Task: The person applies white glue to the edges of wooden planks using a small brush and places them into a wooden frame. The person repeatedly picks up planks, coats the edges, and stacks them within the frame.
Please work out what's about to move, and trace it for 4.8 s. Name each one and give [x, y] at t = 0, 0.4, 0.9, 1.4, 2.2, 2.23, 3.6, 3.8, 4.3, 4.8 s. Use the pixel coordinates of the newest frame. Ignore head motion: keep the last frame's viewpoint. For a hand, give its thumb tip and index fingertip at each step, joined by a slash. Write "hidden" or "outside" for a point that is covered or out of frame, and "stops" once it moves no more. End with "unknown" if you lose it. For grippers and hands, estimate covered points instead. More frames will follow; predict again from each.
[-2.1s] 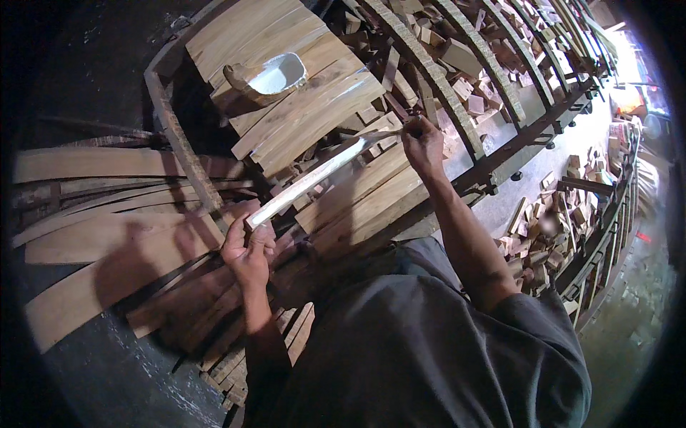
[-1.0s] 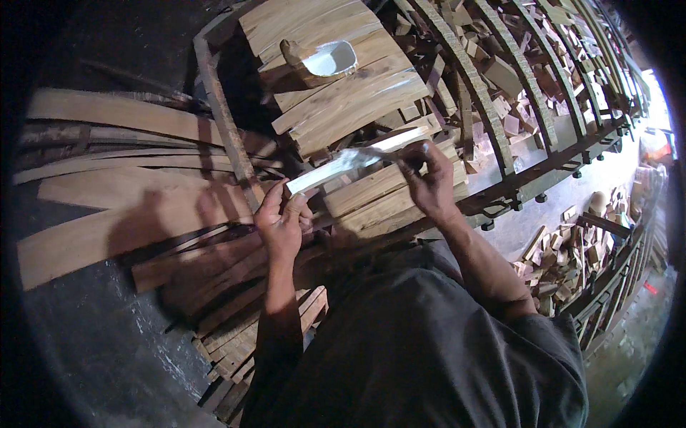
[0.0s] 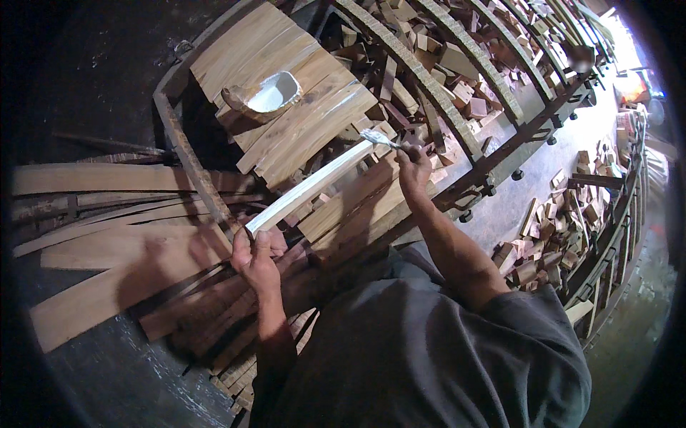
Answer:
small glue brush: [391, 143] [406, 151] [406, 161] [398, 136] [380, 146] [372, 152] [399, 143] [409, 140] [374, 169] [379, 138]
narrow wooden plank: [311, 185] [314, 183] [317, 179] [317, 179] [317, 185] [318, 184] [309, 190] [311, 185] [324, 176] [324, 160]
left hand: [261, 229]/[263, 225] [265, 230]/[265, 224] [262, 230]/[261, 221] [262, 233]/[256, 222] [264, 239]/[254, 226] [266, 238]/[256, 225] [267, 235]/[261, 225] [261, 232]/[259, 223] [259, 226]/[262, 218] [275, 202]/[277, 199]
right hand: [399, 150]/[401, 148] [420, 154]/[416, 160] [421, 161]/[420, 165] [412, 132]/[414, 130] [395, 150]/[398, 149] [391, 158]/[393, 156] [409, 147]/[412, 144] [424, 141]/[427, 140] [387, 151]/[382, 145] [392, 123]/[388, 114]

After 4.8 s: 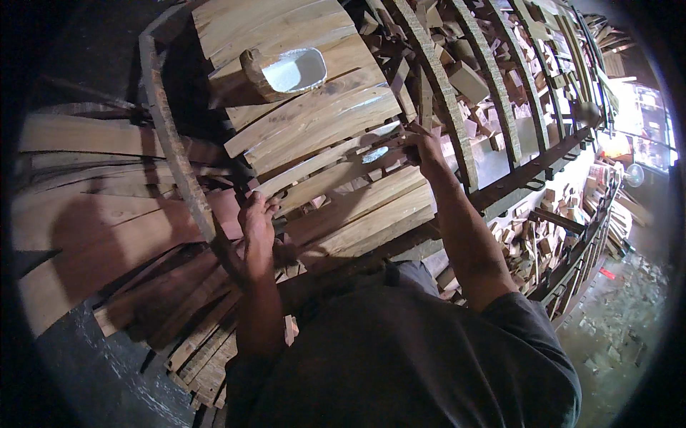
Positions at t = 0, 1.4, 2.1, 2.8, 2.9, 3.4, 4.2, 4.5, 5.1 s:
small glue brush: [389, 150] [391, 149] [383, 154] [393, 152] [391, 149] [396, 179] [405, 201] [406, 208] [417, 144]
narrow wooden plank: [325, 159] [330, 145] [333, 141] [328, 138] [325, 140] [333, 153] stops
light wooden plank: [353, 204] [353, 204] [353, 204] [353, 204] [353, 204] [353, 204] [355, 202] [344, 211] [291, 204]
left hand: [259, 194]/[261, 190] [271, 191]/[266, 192] [267, 193]/[266, 194] [277, 192]/[270, 190] [274, 194]/[268, 192] [281, 213]/[273, 208] [289, 227]/[278, 213] [269, 234]/[267, 227] [248, 256]/[244, 241]
right hand: [408, 139]/[404, 127] [407, 133]/[401, 115] [400, 133]/[394, 113] [409, 134]/[402, 116] [408, 134]/[399, 112] [412, 160]/[404, 148] [424, 176]/[413, 167] [424, 199]/[414, 173] [435, 149]/[428, 149]

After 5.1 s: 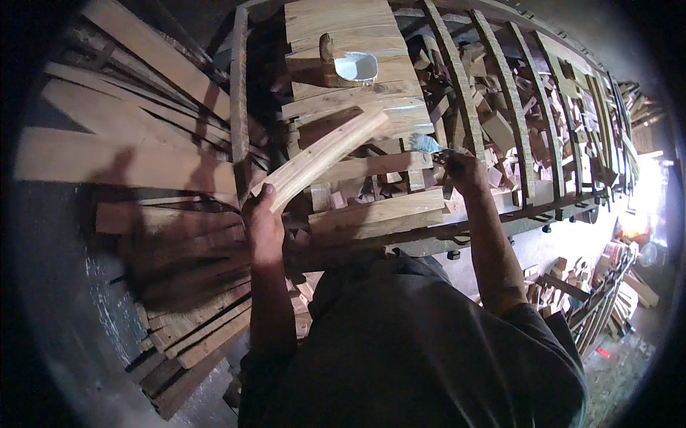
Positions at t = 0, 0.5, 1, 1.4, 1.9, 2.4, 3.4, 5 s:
small glue brush: [437, 149] [388, 73] [372, 64] [379, 87] [408, 125] [375, 164] [407, 108] [415, 163]
light wooden plank: [322, 156] [362, 169] [361, 163] [360, 159] [360, 161] [357, 176] [358, 150] [381, 176]
left hand: [269, 189]/[270, 179] [331, 229]/[327, 215] [321, 237]/[319, 217] [321, 228]/[311, 210] [329, 216]/[317, 204] [332, 213]/[323, 200] [323, 209]/[310, 195] [341, 223]/[349, 204]
right hand: [452, 156]/[446, 155] [400, 78]/[396, 70] [375, 56]/[373, 59] [394, 76]/[392, 78] [432, 112]/[430, 113] [398, 148]/[397, 141] [419, 103]/[418, 102] [435, 147]/[439, 147]

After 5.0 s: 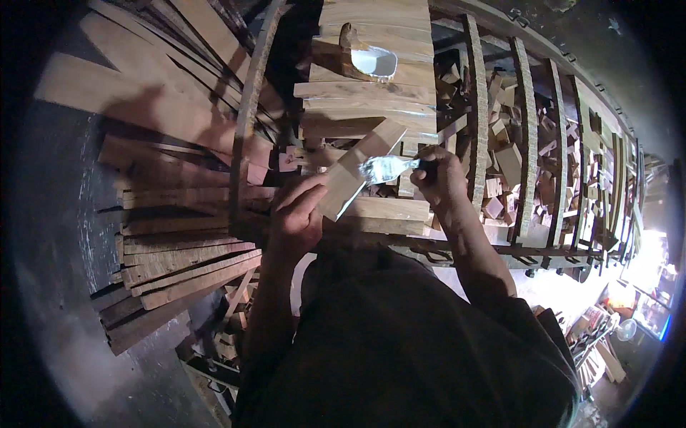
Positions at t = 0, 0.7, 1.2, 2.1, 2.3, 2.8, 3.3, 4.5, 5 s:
small glue brush: [402, 166] [401, 156] [426, 122] [423, 173] [422, 173] [424, 177] [421, 187] [423, 204] [430, 214]
light wooden plank: [359, 168] [360, 152] [338, 138] [361, 143] [364, 143] [371, 145] [370, 151] stops
wooden plank with knot: [377, 209] [377, 209] [377, 209] [377, 209] [377, 209] [377, 209] [377, 209] [377, 209] [357, 193]
left hand: [311, 205]/[322, 188] [297, 201]/[303, 180] [277, 188]/[279, 177] [299, 151]/[300, 150] [303, 153]/[301, 156] [306, 159]/[303, 160] [304, 165]/[296, 154] [298, 189]/[291, 180] [288, 183]/[286, 174]
right hand: [427, 155]/[431, 156] [419, 146]/[418, 148] [441, 116]/[441, 120] [442, 158]/[442, 162] [440, 156]/[438, 162] [438, 161]/[439, 168] [438, 166]/[432, 161] [439, 186]/[438, 195] [444, 196]/[443, 201]

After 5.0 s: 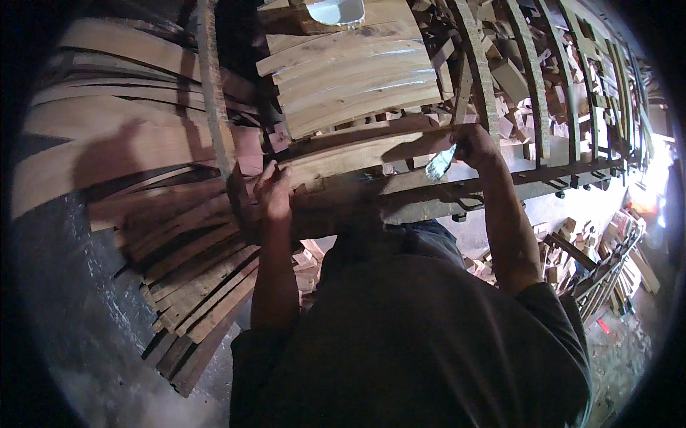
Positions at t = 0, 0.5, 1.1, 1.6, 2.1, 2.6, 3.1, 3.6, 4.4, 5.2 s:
small glue brush: [448, 155] [418, 66] [342, 9] [386, 28] [423, 96] [439, 89] [446, 95] [441, 78] [397, 75] [365, 87]
wooden plank with knot: [364, 156] [294, 122] [325, 139] [333, 143] [326, 158] [340, 178] [331, 161] [285, 128] [316, 105] [324, 110]
left hand: [286, 170]/[280, 161] [223, 178]/[222, 161] [284, 219]/[278, 201] [290, 218]/[287, 201] [278, 224]/[273, 200] [288, 239]/[302, 221] [282, 223]/[280, 201] [245, 186]/[194, 163] [268, 147]/[253, 134] [277, 152]/[263, 140]
right hand: [458, 132]/[458, 137] [443, 57]/[435, 51] [351, 10]/[349, 9] [408, 22]/[406, 26] [455, 99]/[450, 91] [465, 99]/[462, 95] [472, 104]/[463, 93] [466, 87]/[459, 86] [448, 72]/[443, 63] [397, 77]/[403, 72]

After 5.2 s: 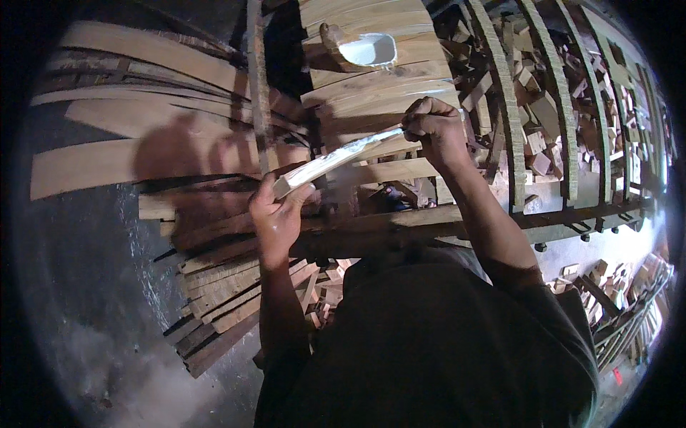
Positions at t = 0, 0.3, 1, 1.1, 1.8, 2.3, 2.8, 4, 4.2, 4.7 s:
small glue brush: [386, 135] [409, 125] [432, 119] [435, 117] [371, 145] [389, 145] [408, 132] [427, 127] [443, 114] [393, 153]
left hand: [308, 186]/[298, 175] [304, 186]/[294, 176] [293, 186]/[282, 179] [293, 187]/[282, 179] [303, 188]/[293, 178] [303, 188]/[294, 177] [295, 190]/[284, 183] [294, 199]/[284, 191] [293, 201]/[282, 192] [294, 204]/[286, 196]
right hand: [414, 126]/[419, 122] [435, 122]/[438, 119] [448, 123]/[451, 123] [449, 123]/[453, 123] [396, 157]/[402, 158] [407, 154]/[413, 157] [428, 142]/[431, 143] [447, 130]/[449, 126] [455, 117]/[456, 114] [423, 154]/[428, 153]

